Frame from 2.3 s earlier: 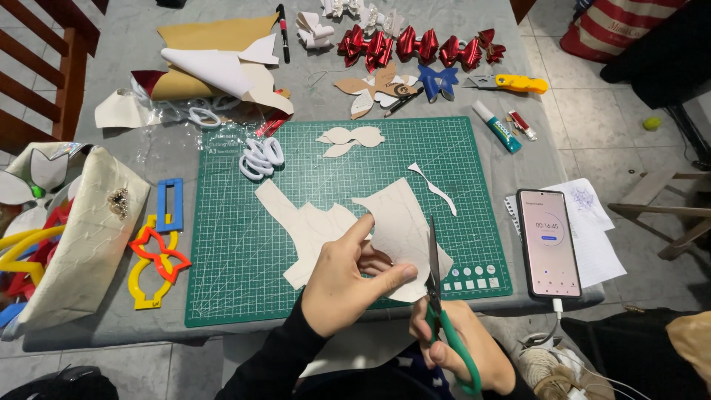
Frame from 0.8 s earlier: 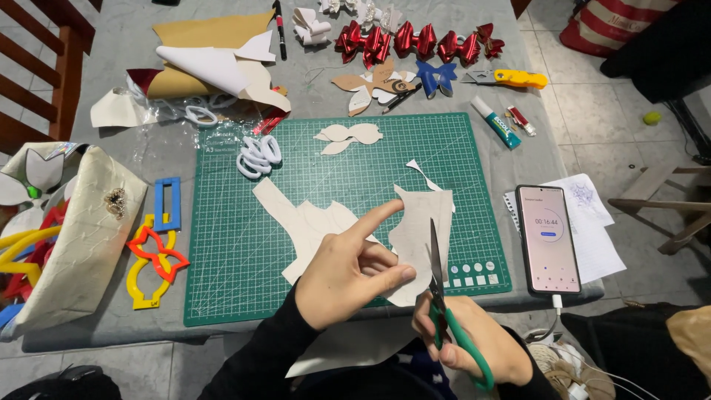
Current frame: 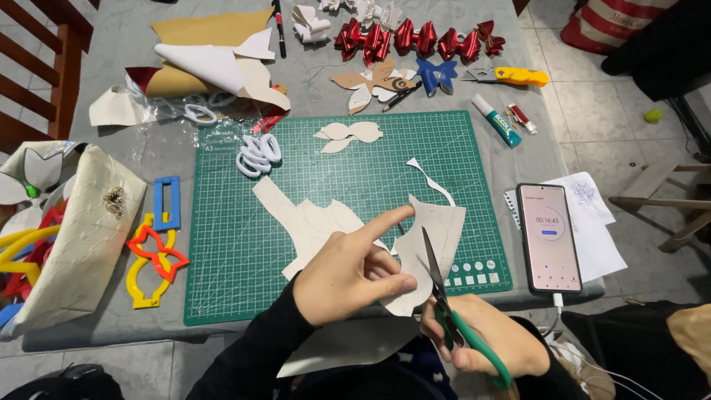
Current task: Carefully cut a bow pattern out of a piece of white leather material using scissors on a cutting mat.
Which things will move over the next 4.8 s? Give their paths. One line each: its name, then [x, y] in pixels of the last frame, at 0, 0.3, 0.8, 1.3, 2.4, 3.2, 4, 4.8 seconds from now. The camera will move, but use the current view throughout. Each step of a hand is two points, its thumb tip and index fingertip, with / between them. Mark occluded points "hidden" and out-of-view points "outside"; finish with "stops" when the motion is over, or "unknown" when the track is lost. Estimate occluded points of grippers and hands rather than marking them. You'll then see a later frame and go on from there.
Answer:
green-handled scissors: [442, 300] [443, 302] [447, 306] [448, 308] [432, 305] [430, 303] [428, 298] [428, 296]
white leather piece with traced bow pattern: [424, 252] [425, 255] [426, 260] [426, 261] [419, 261] [416, 260] [424, 266] [426, 267]
left hand: [415, 286]/[413, 211] [415, 288]/[417, 212] [414, 291]/[422, 217] [413, 293]/[427, 220] [415, 273]/[402, 217] [411, 273]/[397, 225] [420, 258]/[417, 276] [421, 256]/[410, 288]
right hand: [455, 345]/[444, 341] [456, 350]/[453, 342] [459, 352]/[465, 346] [460, 357]/[468, 348] [421, 343]/[410, 344] [414, 339]/[414, 347] [421, 340]/[400, 317] [424, 335]/[400, 321]

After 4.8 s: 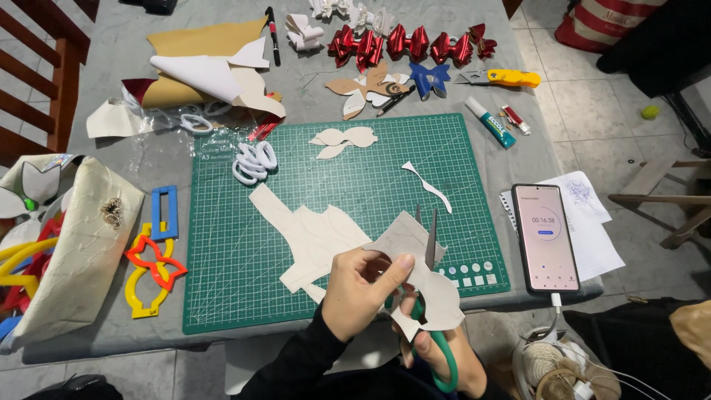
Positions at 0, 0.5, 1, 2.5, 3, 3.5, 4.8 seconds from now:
green-handled scissors: [423, 298] [425, 298] [430, 297] [432, 297] [434, 295] [434, 298] [438, 301]
white leather piece with traced bow pattern: [420, 269] [422, 271] [416, 273] [411, 279] [407, 281] [405, 281] [404, 287]
left hand: [414, 257]/[404, 290] [416, 256]/[410, 272] [414, 258]/[406, 274] [414, 265]/[381, 285] [414, 267]/[378, 286] [415, 266]/[375, 286] [415, 272]/[368, 293]
right hand: [419, 337]/[397, 323] [421, 333]/[409, 326] [425, 336]/[408, 328] [433, 335]/[407, 341] [433, 339]/[436, 347] [437, 343]/[430, 338] [449, 353]/[451, 342]

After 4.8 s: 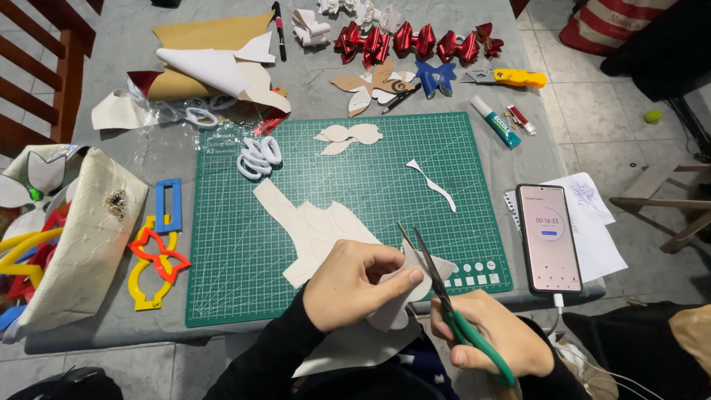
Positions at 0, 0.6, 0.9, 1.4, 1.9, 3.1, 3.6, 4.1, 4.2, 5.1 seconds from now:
green-handled scissors: [443, 299] [444, 293] [431, 293] [433, 295] [432, 291] [438, 289] [424, 288] [412, 305] [416, 302] [421, 300]
white leather piece with traced bow pattern: [409, 284] [411, 283] [415, 282] [418, 284] [414, 281] [395, 261] [391, 244] [373, 238] [376, 240] [386, 238]
left hand: [421, 270]/[373, 289] [422, 263]/[401, 279] [421, 258]/[400, 276] [424, 260]/[405, 278] [421, 259]/[407, 270] [407, 250]/[393, 262] [405, 272]/[402, 283] [387, 250]/[384, 261] [390, 253]/[368, 272] [400, 269]/[380, 286]
right hand: [454, 350]/[455, 340] [449, 349]/[452, 338] [423, 334]/[407, 344] [423, 330]/[408, 340] [417, 317]/[412, 341] [430, 331]/[450, 331] [409, 325]/[411, 326] [411, 350]/[416, 345] [417, 349]/[425, 344] [424, 353]/[434, 342]

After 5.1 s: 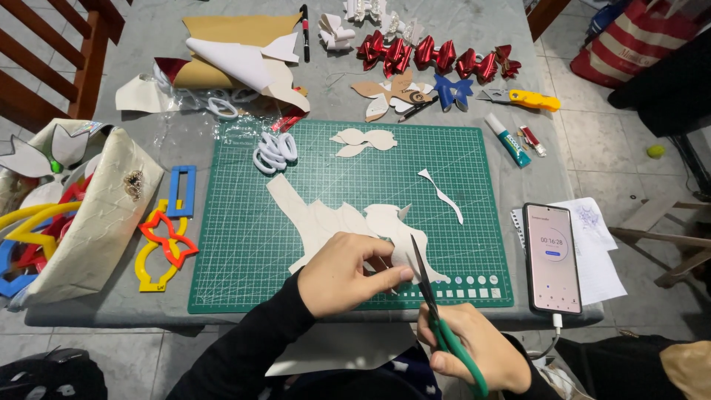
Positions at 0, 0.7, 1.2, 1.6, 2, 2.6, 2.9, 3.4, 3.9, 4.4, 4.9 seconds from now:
green-handled scissors: [431, 304] [434, 305] [430, 303] [430, 300] [433, 301] [435, 297] [436, 300] [441, 303] [443, 305] [443, 308] [445, 311]
white leather piece with traced bow pattern: [401, 240] [404, 236] [406, 245] [403, 245] [402, 246] [401, 234] [402, 233] [412, 236] [412, 238] [419, 245] [423, 251]
left hand: [413, 271]/[391, 286] [416, 258]/[396, 281] [418, 267]/[394, 288] [417, 266]/[395, 290] [416, 266]/[397, 290] [418, 267]/[405, 215] [419, 268]/[406, 211] [422, 277]/[421, 228] [422, 279]/[415, 239] [422, 286]/[422, 224] [419, 293]/[431, 236]
right hand: [432, 356]/[439, 348] [430, 355]/[441, 351] [428, 347]/[408, 343] [430, 340]/[412, 340] [429, 342]/[420, 346] [435, 341]/[421, 337] [438, 341]/[428, 343] [445, 348]/[430, 342] [448, 353]/[440, 351] [451, 352]/[435, 349] [451, 361]/[449, 358]

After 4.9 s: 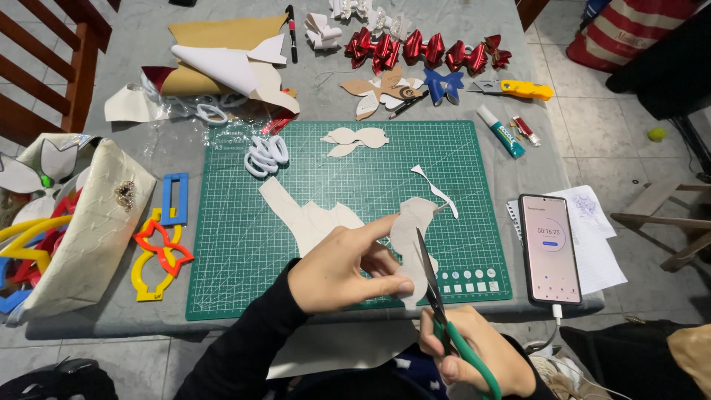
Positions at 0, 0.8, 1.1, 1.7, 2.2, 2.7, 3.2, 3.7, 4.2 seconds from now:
white leather piece with traced bow pattern: [412, 248] [416, 254] [418, 261] [420, 267] [421, 268] [421, 264] [417, 262] [418, 269] [419, 271]
left hand: [410, 291]/[420, 233] [414, 285]/[423, 222] [416, 290]/[433, 223] [416, 300]/[438, 231] [416, 301]/[434, 229] [415, 279]/[427, 235] [415, 274]/[405, 272] [417, 276]/[411, 282] [418, 278]/[419, 278]
right hand: [442, 357]/[443, 354] [440, 358]/[442, 350] [447, 362]/[450, 354] [451, 361]/[455, 350] [449, 363]/[461, 354] [445, 361]/[452, 354] [414, 348]/[416, 348] stops

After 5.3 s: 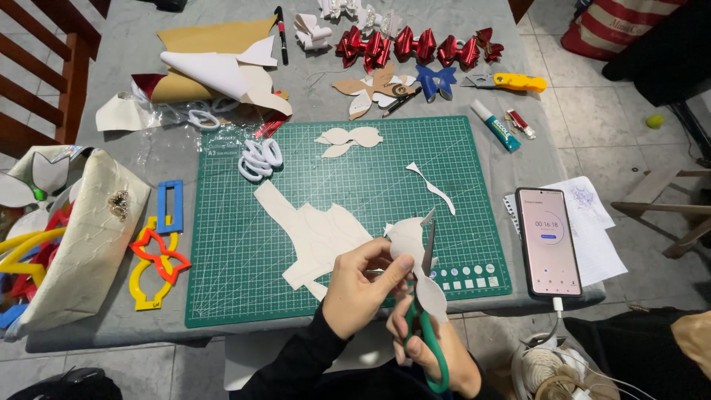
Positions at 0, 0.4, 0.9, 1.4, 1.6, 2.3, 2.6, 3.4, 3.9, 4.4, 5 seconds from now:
green-handled scissors: [420, 300] [420, 298] [422, 295] [426, 300] [426, 300] [427, 300] [428, 300] [428, 302] [430, 302] [434, 302] [436, 305]
white leather piece with traced bow pattern: [417, 267] [421, 269] [418, 266] [419, 273] [419, 274] [417, 278] [416, 280] [414, 284] stops
left hand: [410, 259]/[402, 271] [414, 261]/[408, 274] [409, 258]/[401, 274] [411, 264]/[396, 280] [411, 264]/[408, 273] [414, 262]/[401, 278] [413, 263]/[408, 279] [416, 270]/[411, 282] [413, 270]/[400, 286] [418, 268]/[412, 282] [416, 275]/[412, 287]
right hand: [411, 338]/[402, 332] [413, 335]/[403, 334] [415, 336]/[408, 336] [423, 340]/[412, 334] [427, 337]/[416, 337] [422, 344]/[411, 334] [425, 339]/[418, 340] [428, 342]/[410, 351] [430, 348]/[427, 345] [435, 352]/[429, 343] [440, 355]/[444, 347]

